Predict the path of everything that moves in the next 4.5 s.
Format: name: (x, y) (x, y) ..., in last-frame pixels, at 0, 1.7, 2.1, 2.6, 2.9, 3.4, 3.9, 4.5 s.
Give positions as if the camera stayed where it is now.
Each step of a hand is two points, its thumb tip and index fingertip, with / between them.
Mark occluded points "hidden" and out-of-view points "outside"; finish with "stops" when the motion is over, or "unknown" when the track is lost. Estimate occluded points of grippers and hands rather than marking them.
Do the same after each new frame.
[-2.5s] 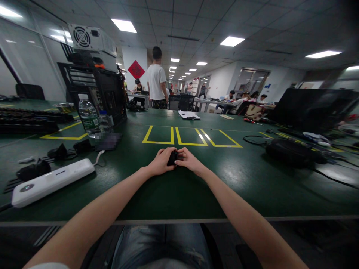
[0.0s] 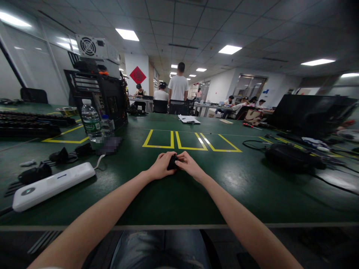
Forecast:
black computer mouse: (173, 162) (176, 157) (141, 174) (111, 183) (111, 184) (156, 163) (171, 164) (170, 164)
left hand: (175, 171)/(178, 155) (181, 166)/(178, 154) (146, 182)/(147, 166) (118, 190)/(118, 172) (117, 190)/(120, 172) (161, 172)/(161, 158) (176, 173)/(176, 156) (174, 173)/(174, 157)
right hand: (177, 163)/(178, 158) (182, 165)/(182, 155) (147, 172)/(149, 165) (115, 186)/(116, 176) (114, 187)/(116, 175) (159, 165)/(157, 159) (175, 167)/(174, 159) (174, 164)/(172, 160)

